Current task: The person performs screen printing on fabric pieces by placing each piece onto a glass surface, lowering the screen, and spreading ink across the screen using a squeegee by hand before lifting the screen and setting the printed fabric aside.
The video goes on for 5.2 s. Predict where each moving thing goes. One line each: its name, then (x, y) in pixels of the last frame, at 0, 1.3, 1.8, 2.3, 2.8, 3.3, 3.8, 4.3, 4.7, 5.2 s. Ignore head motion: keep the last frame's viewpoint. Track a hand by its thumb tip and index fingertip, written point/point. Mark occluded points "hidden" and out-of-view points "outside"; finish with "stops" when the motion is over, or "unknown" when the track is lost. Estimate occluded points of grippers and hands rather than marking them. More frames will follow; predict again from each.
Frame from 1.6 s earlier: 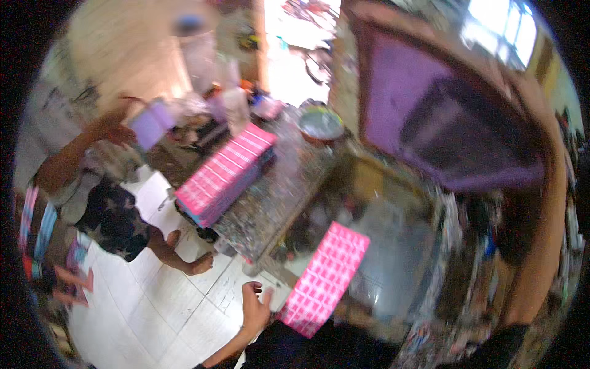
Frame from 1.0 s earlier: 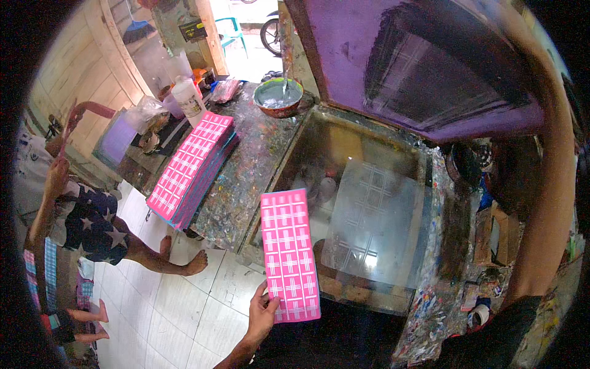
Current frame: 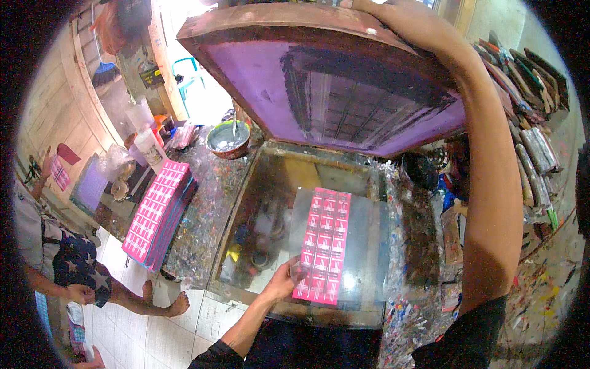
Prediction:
wooden printing screen with purple mesh: (336, 88) hidden hidden (337, 121) (308, 234) (308, 230) (308, 230) (306, 213) (307, 186) (317, 123)
wooden squeegee: hidden hidden hidden (367, 63) (320, 288) (332, 172) (323, 293) (330, 266) (342, 149) (340, 63)
transparent alignment film: (339, 244) (334, 244) (334, 244) (386, 232) (423, 242) (423, 242) (423, 242) (423, 242) (423, 242) (351, 228)
pink plaid fabric piece: (324, 245) (324, 239) (321, 239) (310, 246) stops
left hand: (306, 270)/(305, 256) (299, 292)/(297, 263) (299, 295)/(298, 264) (344, 253)/(346, 236) (250, 301)/(264, 292) (259, 293)/(266, 286) (267, 306)/(268, 296) (287, 284)/(280, 271) (325, 221)/(342, 217) (324, 204)/(335, 197)

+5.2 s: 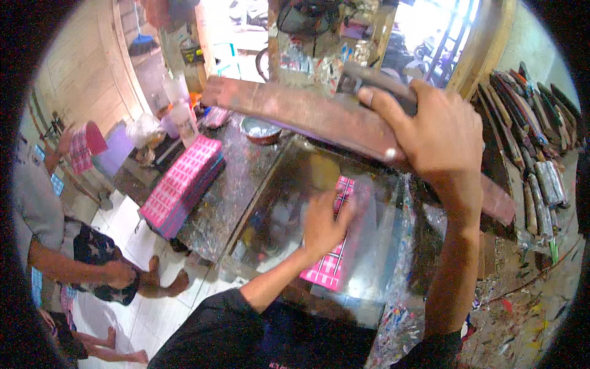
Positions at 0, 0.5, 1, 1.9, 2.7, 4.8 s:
wooden printing screen with purple mesh: (355, 134) (366, 125) (386, 110) (377, 107) (384, 108) (383, 108)
wooden squeegee: (387, 88) (394, 58) (421, 50) (413, 48) hidden hidden
transparent alignment film: (369, 235) (361, 246) stops
pink plaid fabric piece: (334, 235) (341, 241) (341, 232) (183, 183) stops
pink plaid fabric piece: (181, 180) (181, 180) (181, 180) (336, 243) (344, 242) (336, 240)
left hand: (350, 207)/(360, 203) (324, 278)/(329, 266) (305, 251)/(306, 242) (304, 284)/(311, 265) (311, 286)/(321, 262) (299, 285)/(309, 259)
right hand: (373, 110)/(417, 120) (420, 76)/(389, 57) (422, 51)/(448, 67) (400, 47)/(418, 56) (395, 22)/(406, 28) (374, 15)/(393, 23)

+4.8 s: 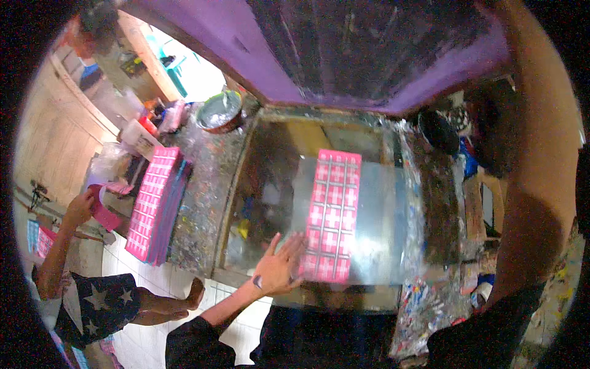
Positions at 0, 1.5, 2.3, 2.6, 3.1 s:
wooden printing screen with purple mesh: (346, 42) (325, 209) (325, 209) (322, 204) (332, 171)
wooden squeegee: hidden (340, 181) (330, 289) (325, 291) (350, 237)
pink plaid fabric piece: (332, 215) hidden hidden hidden (310, 290)
left hand: (301, 274)/(305, 243) (268, 298)/(268, 289) (268, 295)/(275, 292) (259, 295)/(270, 294) (321, 210)/(337, 197)
right hand: outside (337, 186)/(345, 173) (322, 294)/(333, 286) (308, 301)/(334, 289) (322, 249)/(389, 233)

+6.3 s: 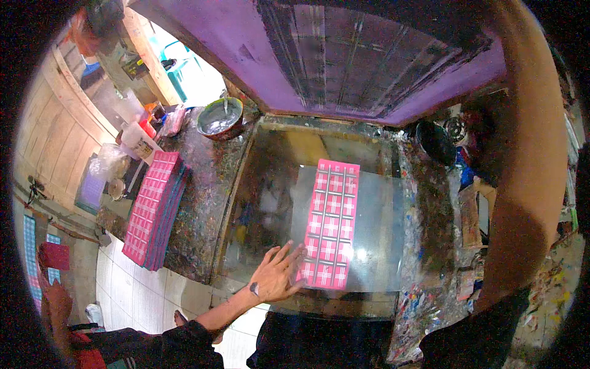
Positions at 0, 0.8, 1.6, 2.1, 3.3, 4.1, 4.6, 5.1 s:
wooden printing screen with purple mesh: (346, 51) (312, 221) (318, 216) (322, 219) (345, 50) (352, 54) (353, 51) (353, 49)
wooden squeegee: hidden (318, 290) (341, 157) (323, 296) outside hidden hidden hidden
pink plaid fabric piece: (331, 224) hidden hidden hidden (207, 203) (155, 194) stops
pink plaid fabric piece: (150, 207) (150, 207) (150, 207) (150, 207) (150, 207) (331, 223) stops
left hand: (301, 281)/(303, 253) (270, 304)/(270, 288) (267, 309)/(266, 299) (269, 311)/(271, 301) (156, 208)/(156, 207) (302, 278)/(306, 252) (301, 284)/(307, 257) (300, 283)/(304, 256)
right hand: outside (302, 293)/(328, 277) (336, 163)/(347, 152) (311, 303)/(323, 295) outside outside unknown

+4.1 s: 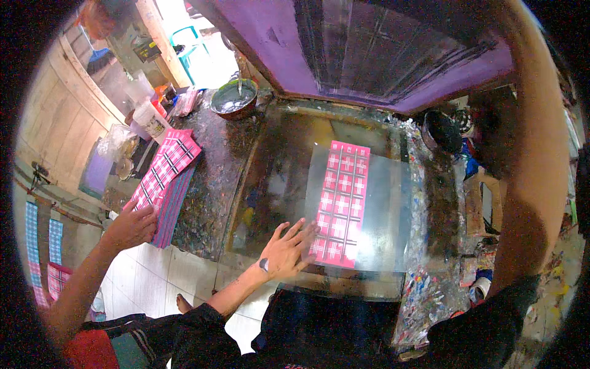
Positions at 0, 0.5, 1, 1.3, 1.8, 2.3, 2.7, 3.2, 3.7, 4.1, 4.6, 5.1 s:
wooden printing screen with purple mesh: (369, 42) (369, 39) (369, 37) (369, 33) (361, 41) (340, 107) (325, 197) (329, 194) stops
wooden squeegee: hidden hidden hidden hidden outside (367, 60) (332, 260) (356, 142) (333, 243) (339, 247) stops
transparent alignment film: (358, 210) (358, 210) (358, 210) (358, 210) (358, 210) (419, 227) (444, 212) stops
pink plaid fabric piece: (341, 204) (340, 205) (339, 204) (343, 204) (343, 204) (336, 224) hidden hidden hidden hidden hidden hidden
left hand: (312, 257)/(317, 230) (310, 263)/(318, 236) (310, 261)/(314, 235) (314, 259)/(316, 232) (314, 259)/(319, 231) (333, 228)/(335, 201) (280, 282)/(277, 271) (286, 286)/(289, 279) (309, 255)/(312, 236) (308, 257)/(315, 241) (311, 256)/(314, 241) (314, 257)/(316, 242)

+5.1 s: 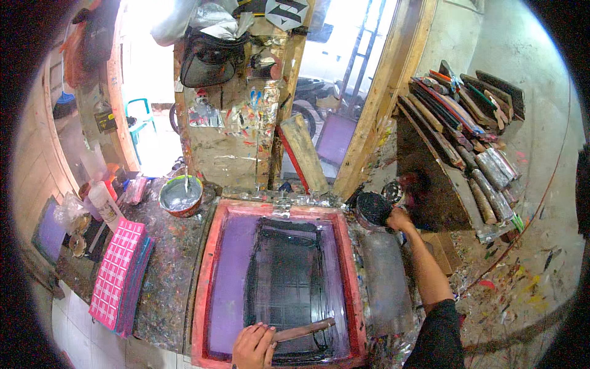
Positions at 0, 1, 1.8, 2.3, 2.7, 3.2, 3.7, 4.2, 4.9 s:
wooden squeegee: (295, 332) (287, 336) (293, 335) (294, 330) (291, 330) (284, 215) (289, 332) (294, 333) (284, 292)
small ink-covered spoon: (384, 212) (365, 203) (321, 279) (401, 200) hidden hidden hidden hidden hidden
left hand: (272, 344)/(271, 330) (270, 347)/(267, 332) (274, 347)/(273, 333) (273, 342)/(272, 327) (268, 349)/(262, 332) outside/(242, 353) outside/(243, 356) outside/(241, 366) outside/(241, 368)
right hand: (387, 219)/(390, 218) (382, 211)/(379, 216) (327, 262)/(330, 269) (403, 192)/(399, 202) (276, 341)/(283, 320) (276, 221)/(282, 207) (284, 334)/(293, 322) (297, 332)/(297, 328) (282, 298)/(290, 287)

